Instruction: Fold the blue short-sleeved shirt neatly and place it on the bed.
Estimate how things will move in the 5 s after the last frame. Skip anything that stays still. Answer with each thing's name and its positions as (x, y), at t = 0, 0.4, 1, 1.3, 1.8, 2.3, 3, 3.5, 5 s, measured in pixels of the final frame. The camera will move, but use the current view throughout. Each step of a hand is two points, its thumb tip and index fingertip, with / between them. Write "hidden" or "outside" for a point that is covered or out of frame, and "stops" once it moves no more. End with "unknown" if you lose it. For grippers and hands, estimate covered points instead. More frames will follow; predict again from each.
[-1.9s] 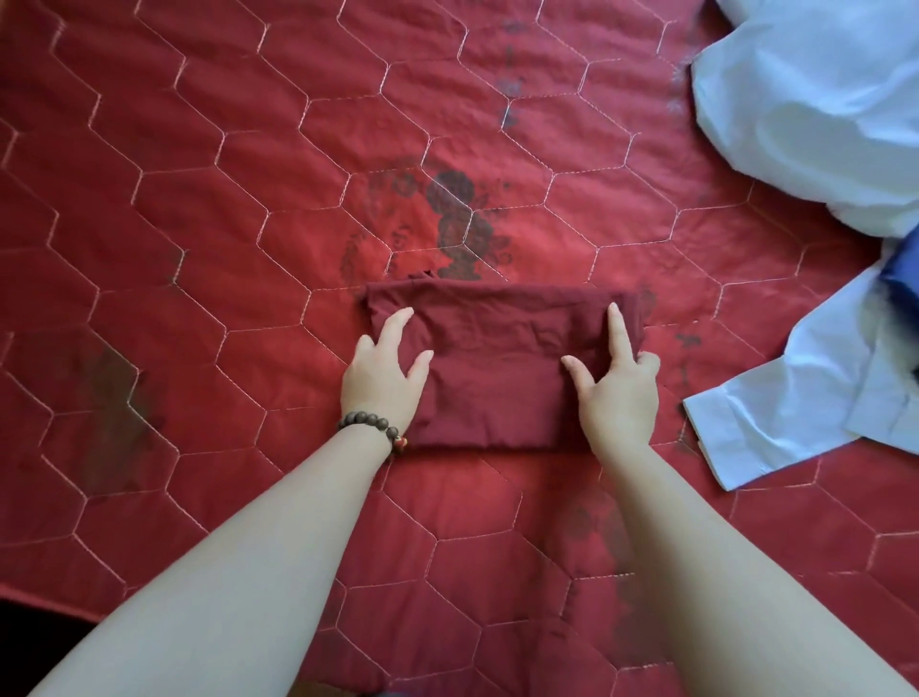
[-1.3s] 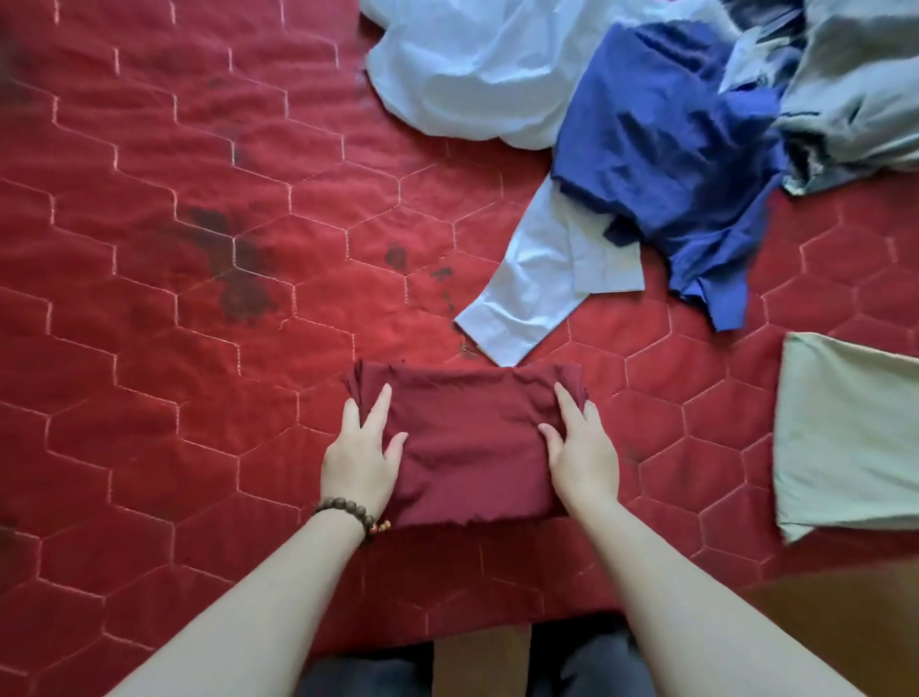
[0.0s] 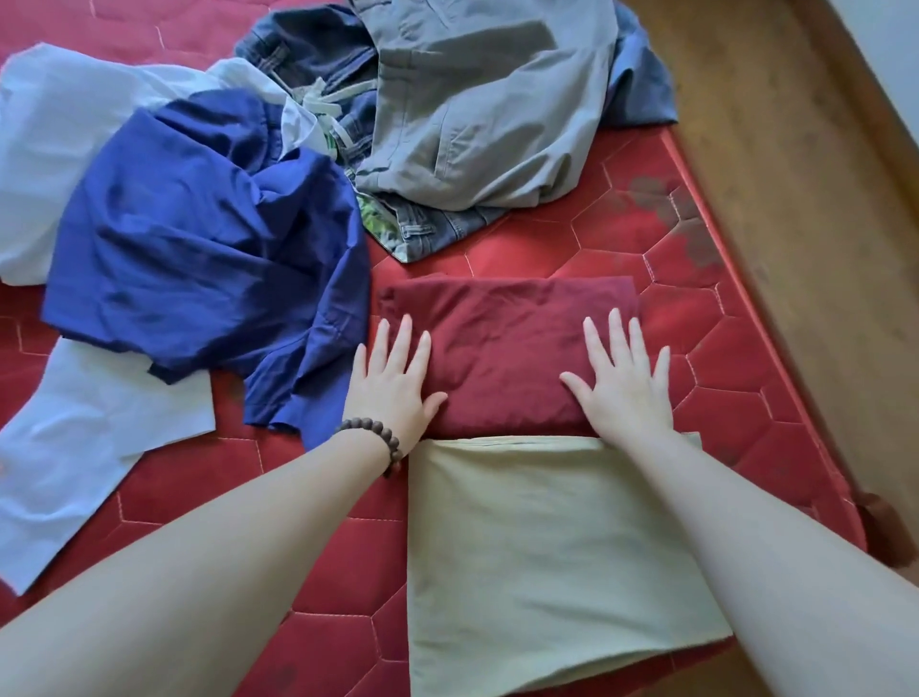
burgundy short-sleeved shirt: (505, 355) (483, 346) stops
blue short-sleeved shirt: (215, 251) (215, 251) (235, 256) (164, 256) outside hidden hidden hidden hidden
left hand: (443, 386)/(422, 325) (390, 356)/(375, 309) (272, 385)/(225, 321) (221, 377)/(204, 383) unknown
right hand: (565, 370)/(593, 319) (540, 357)/(565, 311) (317, 327)/(318, 327) (209, 291)/(228, 317) unknown

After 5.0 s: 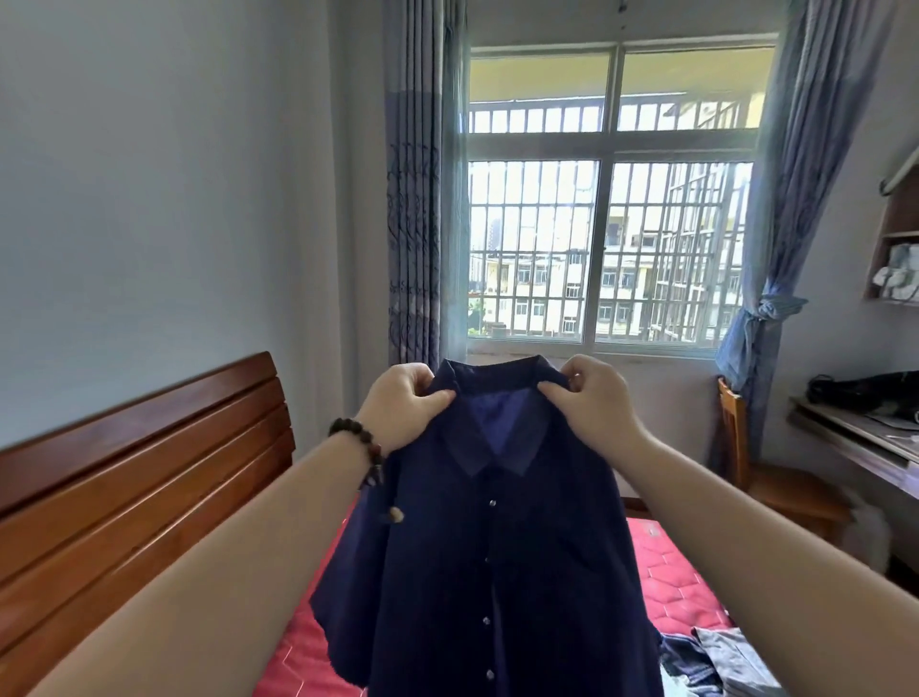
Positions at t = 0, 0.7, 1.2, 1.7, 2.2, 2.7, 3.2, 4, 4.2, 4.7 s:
blue short-sleeved shirt: (495, 553) (468, 582) (488, 579) (512, 563) (536, 529) (550, 554) (552, 601) outside outside outside
left hand: (452, 392)/(434, 404) (502, 425)/(487, 409) (487, 419)/(483, 409) (492, 447)/(482, 449) (442, 448)/(435, 467) (461, 566)/(454, 566) (353, 529)/(339, 533) outside outside outside
right hand: (541, 385)/(558, 392) (503, 421)/(481, 412) (502, 411)/(500, 389) (487, 380)/(487, 374) (536, 358)/(537, 352) (541, 345)/(540, 341) (615, 416)/(618, 413) (583, 662)/(576, 668) outside (438, 695)/outside

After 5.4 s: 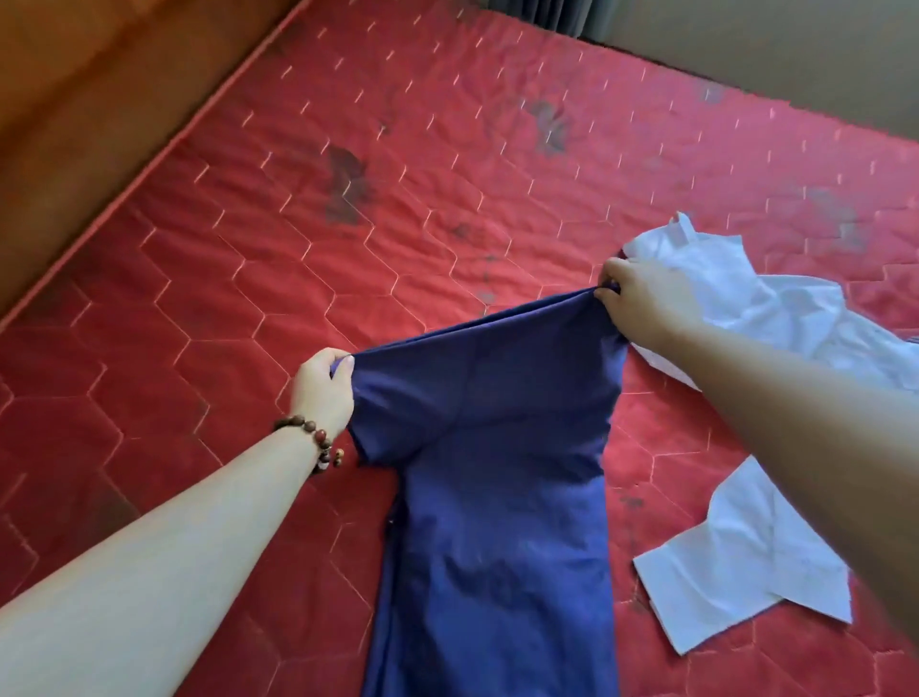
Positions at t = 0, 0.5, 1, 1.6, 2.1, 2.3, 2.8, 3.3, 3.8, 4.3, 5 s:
blue short-sleeved shirt: (503, 517) (507, 488) (503, 485) (503, 485) (503, 485) (503, 485) (503, 485) (503, 485) (535, 510) (530, 518) (499, 496)
left hand: (346, 362)/(354, 367) (432, 351)/(414, 333) (427, 304)/(409, 300) (491, 376)/(472, 337) (487, 532)/(482, 480) (471, 582)/(461, 525) outside/(398, 628) outside outside outside outside
right hand: (604, 286)/(606, 288) (559, 320)/(554, 302) (534, 294)/(541, 274) (536, 368)/(553, 335) (512, 520)/(527, 478) (506, 576)/(527, 528) (487, 679)/(495, 619) (415, 516)/(386, 504) (394, 508)/(387, 512) (385, 516)/(383, 512) outside/(398, 644)

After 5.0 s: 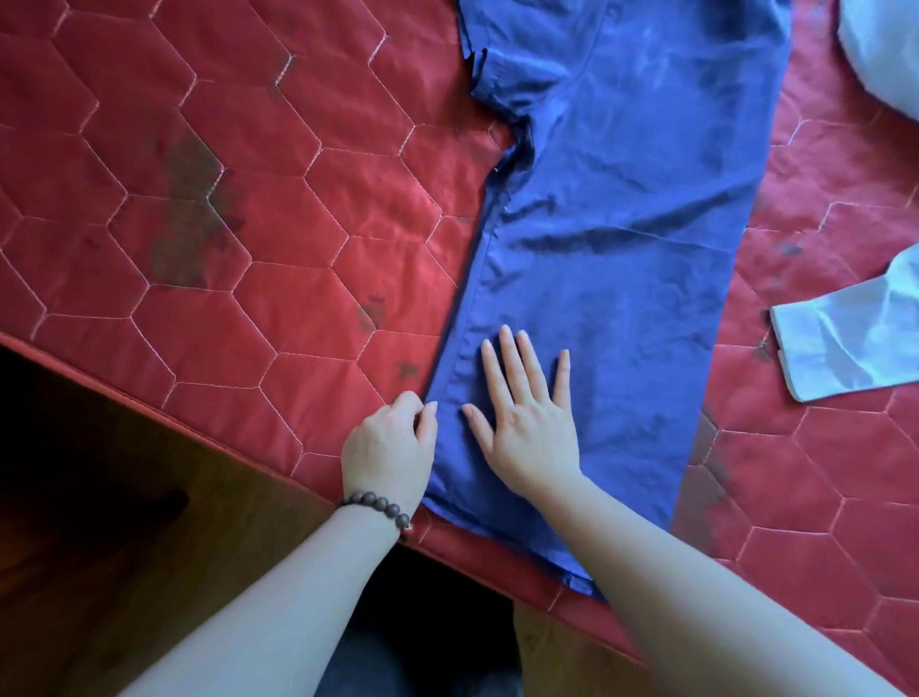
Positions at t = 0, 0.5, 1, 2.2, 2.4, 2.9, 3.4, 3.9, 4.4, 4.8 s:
blue short-sleeved shirt: (596, 259) (596, 259) (596, 259) (596, 259) (600, 260) (616, 259) (624, 254) stops
left hand: (432, 401)/(416, 429) (422, 412)/(412, 410) (574, 220)/(586, 173) (592, 224)/(576, 152) (591, 230)/(570, 162) (593, 219)/(573, 152) (587, 198)/(576, 163) (581, 198)/(558, 161) (576, 215)/(558, 166) (578, 210)/(556, 165)
right hand: (468, 403)/(491, 345) (579, 493)/(622, 446) (583, 240)/(592, 189) outside (480, 9)/outside (691, 47)/(650, 47) (613, 111)/(570, 94) (590, 96)/(573, 50) (587, 14)/outside (580, 95)/(588, 33)

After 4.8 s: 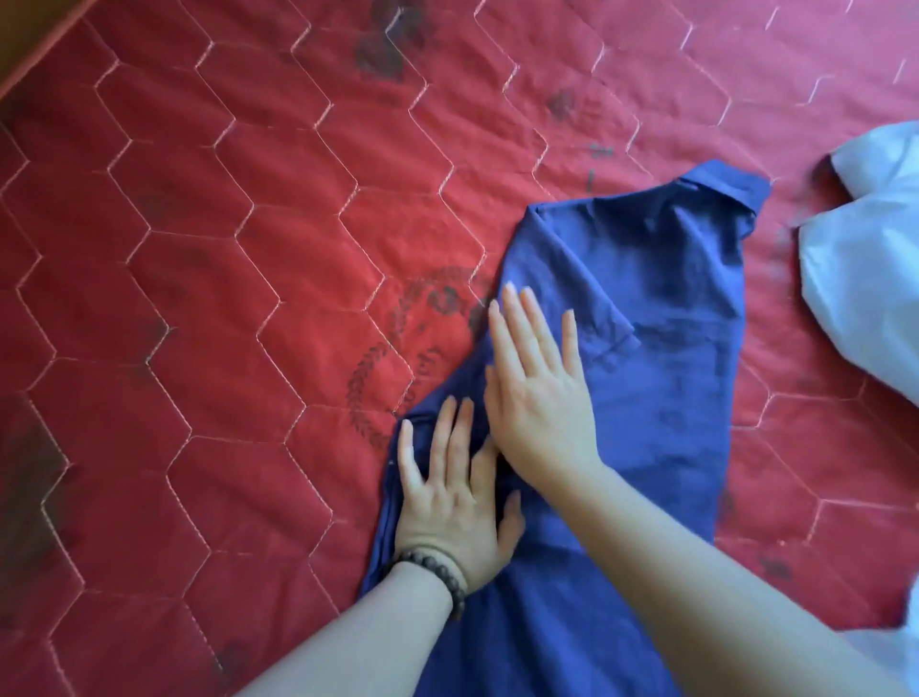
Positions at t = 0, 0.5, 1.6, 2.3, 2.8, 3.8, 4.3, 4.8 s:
blue short-sleeved shirt: (589, 467) (589, 467) (589, 467) (529, 522) (502, 568) (504, 588) (537, 587) (543, 589)
left hand: (507, 493)/(481, 431) (515, 496)/(505, 419) outside unknown
right hand: (502, 368)/(507, 306) (557, 489)/(593, 436) outside outside outside (667, 485)/(667, 493) (754, 411)/(741, 413) (632, 439)/(647, 393)

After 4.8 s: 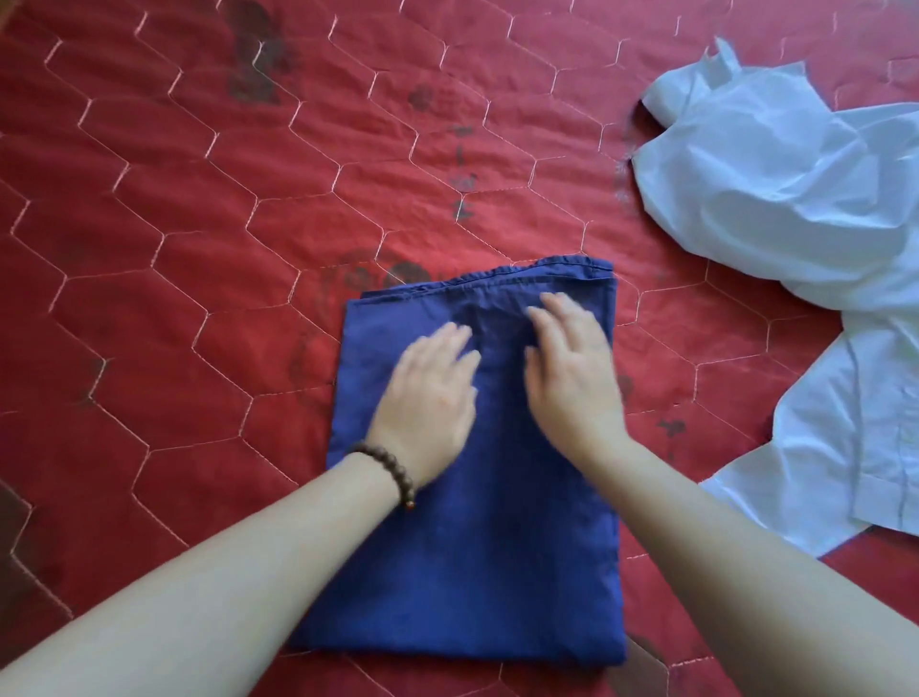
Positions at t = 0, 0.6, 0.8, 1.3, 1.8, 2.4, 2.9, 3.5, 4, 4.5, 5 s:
blue short-sleeved shirt: (477, 474) (477, 474) (477, 474) (477, 474) (474, 459) (533, 489) (604, 233) (492, 459) (473, 495) (472, 507) (475, 504)
left hand: (463, 388)/(464, 356) (395, 379)/(380, 323) (440, 497)/(434, 427) (416, 551)/(410, 481) (581, 473)/(608, 433) (484, 363)/(466, 346) (434, 303)/(453, 275) (325, 483)/(353, 420) (345, 468)/(318, 423) (366, 426)/(351, 379) (428, 455)/(408, 388)
right hand: (535, 351)/(538, 311) (585, 365)/(609, 325) (515, 486)/(517, 426) (529, 547)/(561, 490) (572, 500)/(594, 518) (625, 429)/(689, 414) (677, 361)/(696, 333) (453, 649)/(468, 637) (536, 426)/(539, 358) (568, 490)/(593, 427) (457, 449)/(458, 392)

